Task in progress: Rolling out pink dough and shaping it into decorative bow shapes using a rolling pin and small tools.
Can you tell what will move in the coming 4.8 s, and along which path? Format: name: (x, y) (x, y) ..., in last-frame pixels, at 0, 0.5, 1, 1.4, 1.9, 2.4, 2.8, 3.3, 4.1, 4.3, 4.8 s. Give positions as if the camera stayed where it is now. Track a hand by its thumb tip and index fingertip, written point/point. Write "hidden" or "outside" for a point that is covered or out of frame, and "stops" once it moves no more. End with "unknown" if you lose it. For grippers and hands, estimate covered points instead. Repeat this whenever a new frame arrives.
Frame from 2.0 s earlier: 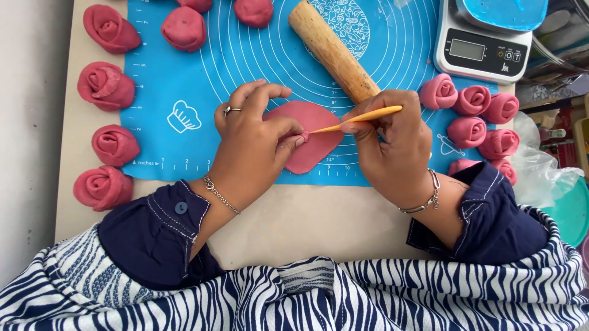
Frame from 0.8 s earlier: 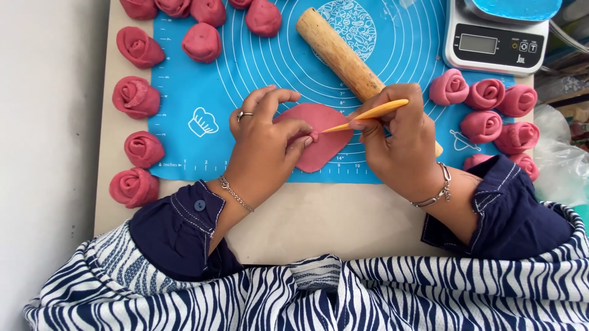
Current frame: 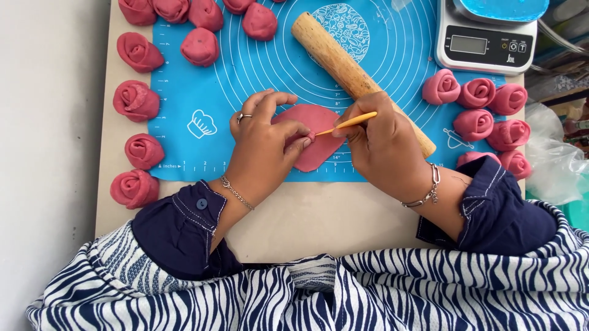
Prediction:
yellow plastic scraper: (348, 123) (371, 106) (378, 101) (383, 77) (328, 88) (324, 92) (315, 101) (305, 92) (338, 154) (335, 152) (327, 153)
flattened pink dough piece: (311, 136) (312, 136) (309, 136) (298, 137) stops
left hand: (308, 139)/(308, 139) (308, 139)/(309, 140) (284, 132)/(282, 111) (316, 162)/(272, 90) (310, 166)/(264, 88) (311, 168)/(265, 89) (311, 167)/(265, 89) (310, 166)/(264, 89) (298, 159)/(265, 90) (295, 160)/(265, 90) (295, 164)/(266, 90)
right hand: (350, 119)/(356, 118) (372, 103)/(385, 90) (374, 103)/(393, 86) (379, 72)/(415, 26) (315, 95)/(333, 65) (313, 99)/(329, 73) (314, 109)/(316, 89) (306, 98)/(298, 78) (336, 146)/(349, 141) (332, 145)/(344, 142) (324, 145)/(332, 144)

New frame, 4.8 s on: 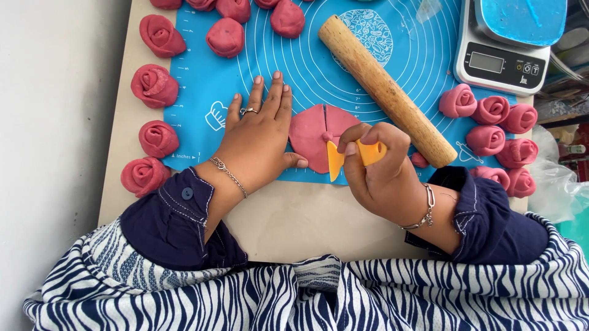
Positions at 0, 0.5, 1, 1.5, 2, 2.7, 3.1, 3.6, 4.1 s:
yellow plastic scraper: (357, 155) (349, 176) (353, 127) (327, 130) (320, 136) (299, 140) (295, 141) (406, 100) (370, 124)
left hand: (310, 165)/(288, 88) (300, 161)/(285, 87) (294, 174)/(275, 83) (293, 181)/(275, 86) (272, 185)/(271, 90) (245, 182)/(269, 92) (238, 133)/(268, 96) (288, 111)/(274, 104) (310, 141)/(289, 105)
right hand: (353, 148)/(365, 146) (344, 170)/(349, 162) (353, 132)/(371, 106) (330, 129)/(340, 122) (333, 130)/(327, 126) (310, 134)/(300, 133) (301, 141)/(297, 136) (417, 98)/(436, 97) (368, 130)/(382, 117)

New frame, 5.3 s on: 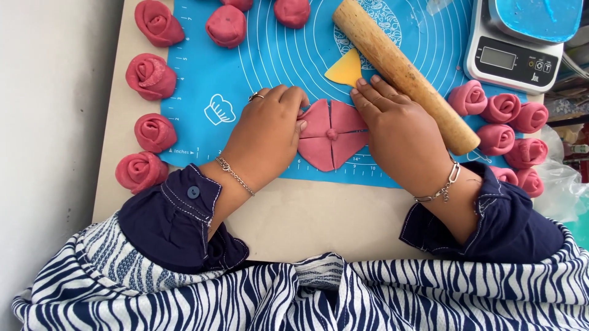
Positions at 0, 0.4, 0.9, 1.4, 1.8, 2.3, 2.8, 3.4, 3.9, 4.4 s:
yellow plastic scraper: (352, 75) (353, 68) (365, 84) stops
left hand: (300, 121)/(303, 113) (307, 116)/(309, 120) (312, 120)/(325, 96) (308, 111)/(322, 93) (315, 124)/(324, 117) (324, 127)/(327, 123) (345, 174)/(335, 134) (324, 136)/(317, 140) (322, 123)/(319, 123) (329, 130)/(326, 122)
right hand: (377, 118)/(353, 91) (372, 108)/(344, 80) (367, 113)/(373, 110) (366, 146)/(377, 150) (367, 138)/(381, 145) (368, 131)/(373, 134) (368, 109)/(368, 121) (346, 147)/(348, 136) (349, 130)/(343, 131) (352, 124)/(341, 126)

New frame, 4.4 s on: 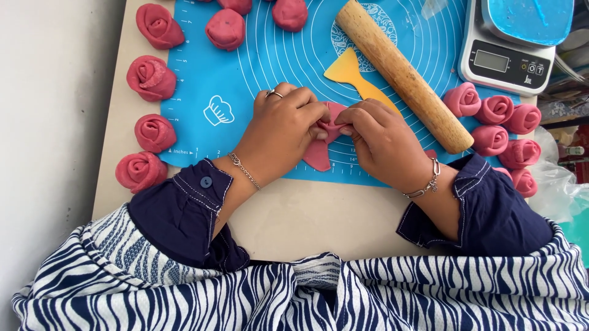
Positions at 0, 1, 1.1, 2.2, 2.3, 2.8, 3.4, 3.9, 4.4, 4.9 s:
left hand: (326, 130)/(323, 121) (318, 125)/(317, 115) (319, 124)/(318, 112) (328, 139)/(344, 97) (328, 138)/(342, 97) (329, 139)/(343, 99) (326, 133)/(341, 99) (331, 130)/(342, 97) (330, 123)/(342, 100) (328, 130)/(335, 106)
right hand: (349, 123)/(338, 125) (343, 122)/(334, 122) (344, 121)/(335, 123) (359, 110)/(352, 108) (356, 110)/(356, 109) (354, 152)/(346, 150) (357, 134)/(343, 125) (354, 136)/(337, 120) (339, 142)/(332, 120) (337, 135)/(332, 117)

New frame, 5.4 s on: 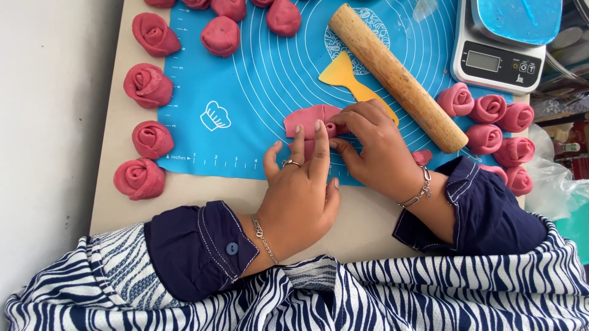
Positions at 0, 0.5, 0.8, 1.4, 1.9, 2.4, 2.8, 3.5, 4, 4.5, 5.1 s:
yellow plastic scraper: (356, 87) (356, 87) (356, 87) (356, 87) (356, 87) (356, 87) (356, 87) (356, 87) (350, 88) (349, 96) (352, 127)
flattened pink dough piece: (322, 127) (320, 130) (321, 132) (325, 136) stops
left hand: (332, 181)/(322, 127) (336, 184)/(333, 134) (334, 182)/(344, 142) (292, 120)/(295, 98) (305, 124)/(304, 121) (307, 120)/(314, 112) (310, 117)/(313, 112) (321, 106)/(326, 104) (313, 112)/(316, 104) (301, 116)/(311, 103) (299, 115)/(306, 105)
right hand: (334, 139)/(328, 122) (340, 139)/(329, 125) (343, 137)/(326, 128) (345, 130)/(340, 107) (343, 125)/(342, 111) (344, 119)/(342, 113) (341, 125)/(339, 114) (357, 141)/(359, 122) (364, 110)/(370, 95) (366, 101)/(375, 99) (387, 126)/(404, 112)

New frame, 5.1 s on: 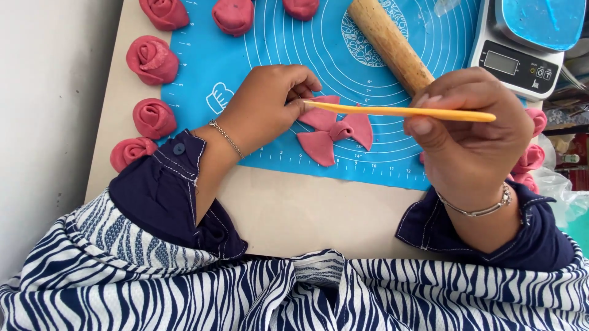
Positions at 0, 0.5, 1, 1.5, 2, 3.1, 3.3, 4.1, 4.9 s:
yellow plastic scraper: (398, 111) (345, 130) (346, 126) (322, 134) (317, 121) (339, 116) (339, 116) (341, 118) (398, 133)
flattened pink dough piece: (336, 130) (326, 130) (325, 132) (320, 128) (318, 134) (326, 133) (326, 132) (325, 133) (333, 132)
left hand: (312, 104)/(319, 94) (308, 103)/(316, 94) (309, 103)/(315, 93) (308, 103)/(316, 94) (308, 101)/(314, 94) (307, 100)/(315, 94) (307, 100)/(316, 94) (306, 99)/(316, 93) (320, 124)/(323, 103)
right hand: (412, 119)/(432, 106) (354, 135)/(361, 126) (354, 127)/(363, 120) (344, 134)/(325, 128) (324, 124)/(321, 114) (350, 117)/(359, 106) (347, 115)/(355, 110) (352, 118)/(359, 110) (398, 127)/(419, 97)

